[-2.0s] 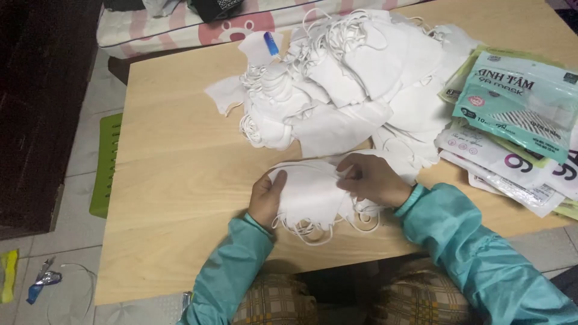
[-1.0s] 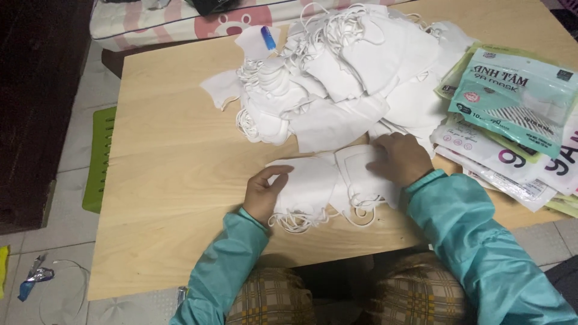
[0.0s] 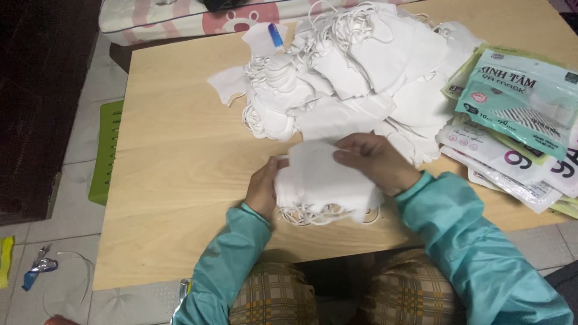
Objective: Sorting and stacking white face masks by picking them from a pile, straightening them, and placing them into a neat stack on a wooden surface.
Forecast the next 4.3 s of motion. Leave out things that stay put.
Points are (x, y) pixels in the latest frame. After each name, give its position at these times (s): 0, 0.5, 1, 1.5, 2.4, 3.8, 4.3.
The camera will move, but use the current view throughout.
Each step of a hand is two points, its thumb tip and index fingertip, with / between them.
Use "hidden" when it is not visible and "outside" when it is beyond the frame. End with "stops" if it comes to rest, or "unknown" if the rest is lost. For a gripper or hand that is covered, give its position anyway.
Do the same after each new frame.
stack of white face masks: (291, 191) (303, 195) (306, 186) (302, 179) (298, 187) (297, 180) (294, 189)
white face mask: (330, 176) (318, 180) (307, 179) hidden hidden hidden hidden
white face mask: hidden hidden hidden (353, 179) (317, 163) (298, 168) hidden
white face mask: hidden hidden hidden hidden hidden (350, 173) (334, 148)
right hand: (339, 158)/(337, 147) (342, 167)/(343, 147) (328, 163)/(327, 155) (357, 176)/(366, 147) (318, 155)/(324, 148) (359, 165)/(359, 149) (355, 141)/(357, 129)

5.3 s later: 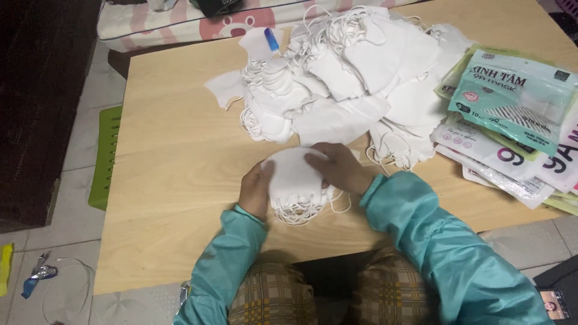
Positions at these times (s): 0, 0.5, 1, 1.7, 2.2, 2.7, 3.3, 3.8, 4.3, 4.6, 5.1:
stack of white face masks: (296, 182) (294, 178) (296, 179) (298, 178) (299, 180) (292, 198) (292, 198) (301, 181) (298, 179) (295, 174) (291, 209)
bunch of white face masks: hidden hidden hidden hidden hidden hidden hidden (341, 125) (343, 124) (343, 122) (369, 134)
white face mask: hidden (338, 171) (332, 134) (298, 168) hidden hidden hidden hidden hidden hidden hidden
white face mask: hidden hidden hidden (322, 122) (344, 122) (303, 182) (311, 182) (303, 176) hidden hidden hidden
left hand: (268, 164)/(274, 157) (274, 168)/(277, 159) (271, 165)/(278, 161) (276, 170)/(275, 155) (277, 169)/(282, 161) (266, 163)/(282, 160) (268, 161)/(284, 160) (279, 167)/(281, 162) (268, 165)/(272, 152) (260, 162)/(262, 150) (279, 145)/(298, 134)
right hand: (309, 156)/(307, 157) (341, 167)/(347, 147) (350, 134)/(351, 130) (333, 130)/(334, 138) (361, 115)/(362, 104) (306, 162)/(300, 154) (312, 162)/(304, 158) (348, 128)/(353, 128) (351, 132)/(364, 133) (358, 129)/(370, 125) (391, 123)/(393, 118)

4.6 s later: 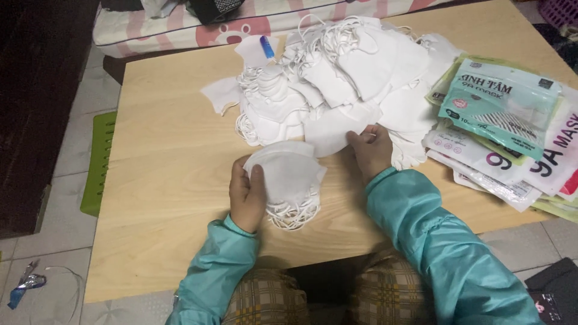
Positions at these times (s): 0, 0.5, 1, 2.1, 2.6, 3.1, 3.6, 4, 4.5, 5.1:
stack of white face masks: (289, 181) (286, 214) (286, 214) (286, 214) (286, 214) (299, 177) (351, 159) (342, 170) (348, 172) (348, 172)
bunch of white face masks: (336, 129) (362, 140) (319, 181) (313, 195) (279, 167) (241, 154) (254, 160) (258, 170) (266, 170) (269, 170)
left hand: (255, 169)/(257, 156) (273, 152)/(292, 141) (291, 151)/(299, 148) (304, 164)/(302, 153) (240, 147)/(242, 142) (230, 145)/(248, 141) (233, 150)/(237, 135) (237, 160)/(244, 148) (243, 160)/(251, 148) (256, 147)/(267, 145)
right hand: (351, 135)/(363, 132) (382, 130)/(385, 125) (328, 155)/(327, 139) (312, 164)/(305, 158) (321, 150)/(317, 143) (288, 195)/(272, 171) (328, 195)/(333, 162) (343, 162)/(341, 159) (345, 153)/(343, 151) (303, 168)/(299, 159)

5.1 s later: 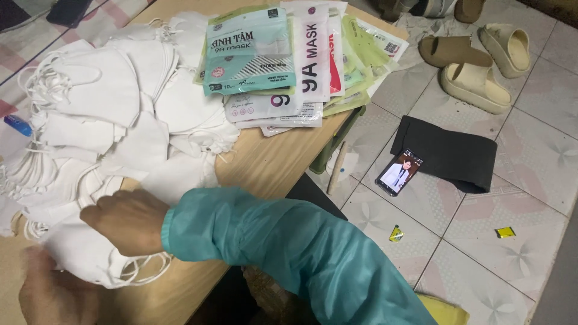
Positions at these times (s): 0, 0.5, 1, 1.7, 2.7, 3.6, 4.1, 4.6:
bunch of white face masks: (90, 253) (114, 250) (137, 241) (140, 237) (143, 235) (135, 245) (147, 233) (136, 239)
left hand: (36, 251)/(65, 232) (66, 253)/(34, 243) (98, 245)/(96, 228) (101, 242)/(101, 228) (99, 240)/(103, 234) (108, 232)/(113, 229) (101, 236)/(104, 229) (89, 240)/(92, 237)
right hand: (113, 228)/(102, 223) (183, 178)/(181, 164) (183, 191)/(179, 172) (189, 180)/(185, 178) (183, 195)/(171, 181) (125, 255)/(120, 244) (186, 184)/(185, 177) (169, 180)/(169, 174)

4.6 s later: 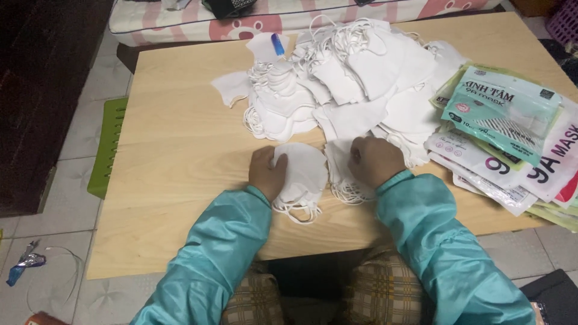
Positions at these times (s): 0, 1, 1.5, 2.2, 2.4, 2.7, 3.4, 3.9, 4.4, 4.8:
left hand: (283, 154)/(278, 152) (282, 154)/(277, 129) (297, 148)/(297, 151) (281, 160)/(279, 148) (280, 162)/(286, 145) (288, 155)/(291, 152) (276, 158)/(273, 143) (285, 153)/(287, 152) (272, 154)/(273, 154) (276, 158)/(269, 157)
right hand: (357, 158)/(356, 154) (346, 178)/(352, 165) (334, 163)/(334, 151) (342, 177)/(345, 161) (351, 165)/(349, 157) (339, 153)/(335, 141) (344, 171)/(345, 156) (347, 146)/(345, 137) (339, 161)/(333, 148) (349, 178)/(344, 169)

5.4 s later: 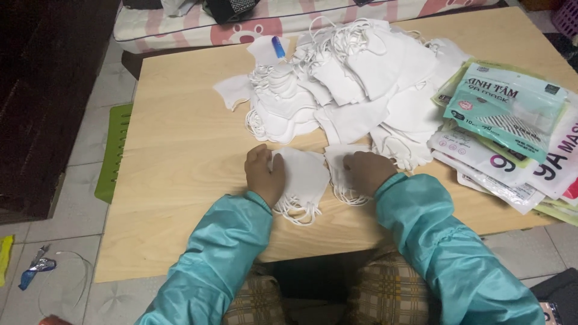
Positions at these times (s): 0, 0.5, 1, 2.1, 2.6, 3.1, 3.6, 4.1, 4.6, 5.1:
left hand: (278, 156)/(274, 157) (276, 154)/(279, 160) (279, 161)/(265, 132) (280, 161)/(284, 158) (276, 156)/(284, 139) (289, 145)/(290, 146) (299, 153)/(301, 150) (287, 153)/(295, 147) (298, 150)/(296, 147) (282, 158)/(292, 146)
right hand: (356, 180)/(348, 169) (324, 169)/(320, 155) (346, 174)/(339, 158) (337, 161)/(332, 147) (349, 173)/(346, 170) (348, 153)/(345, 143) (315, 165)/(311, 143) (337, 142)/(336, 140) (337, 143)/(333, 137) (340, 174)/(351, 144)

